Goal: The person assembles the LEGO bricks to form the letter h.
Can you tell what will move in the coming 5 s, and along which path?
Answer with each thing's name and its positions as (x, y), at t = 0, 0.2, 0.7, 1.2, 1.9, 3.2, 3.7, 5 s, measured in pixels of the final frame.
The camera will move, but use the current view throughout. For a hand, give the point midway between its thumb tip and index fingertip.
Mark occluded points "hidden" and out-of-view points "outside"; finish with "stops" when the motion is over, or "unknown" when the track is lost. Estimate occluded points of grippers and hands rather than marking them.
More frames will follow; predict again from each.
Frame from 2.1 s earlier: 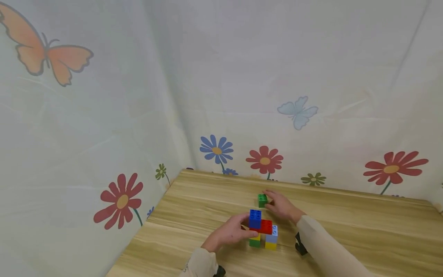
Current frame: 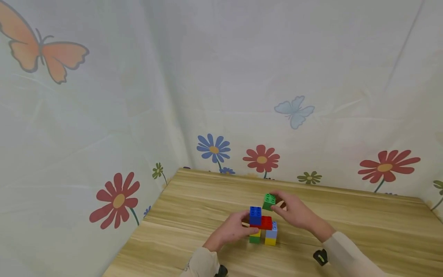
green square LEGO brick: (269, 202) (269, 201) (266, 200) (261, 203) (259, 205) stops
right hand: (263, 200) (262, 199) (260, 197) (255, 200) (253, 204) (253, 206) stops

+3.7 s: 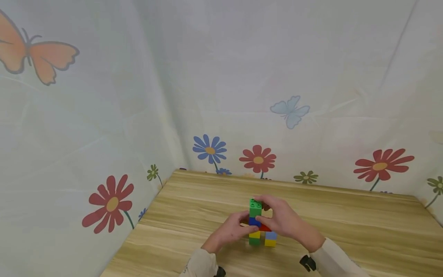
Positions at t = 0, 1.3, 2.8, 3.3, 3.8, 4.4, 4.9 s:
green square LEGO brick: (255, 208) (255, 209) (255, 208) (256, 203) (258, 196) (259, 192) (260, 191)
multicolored LEGO structure: (260, 229) (260, 229) (260, 227) (261, 225) (262, 220) (263, 217) (264, 215)
right hand: (249, 208) (249, 209) (266, 224) (266, 224) (266, 220) stops

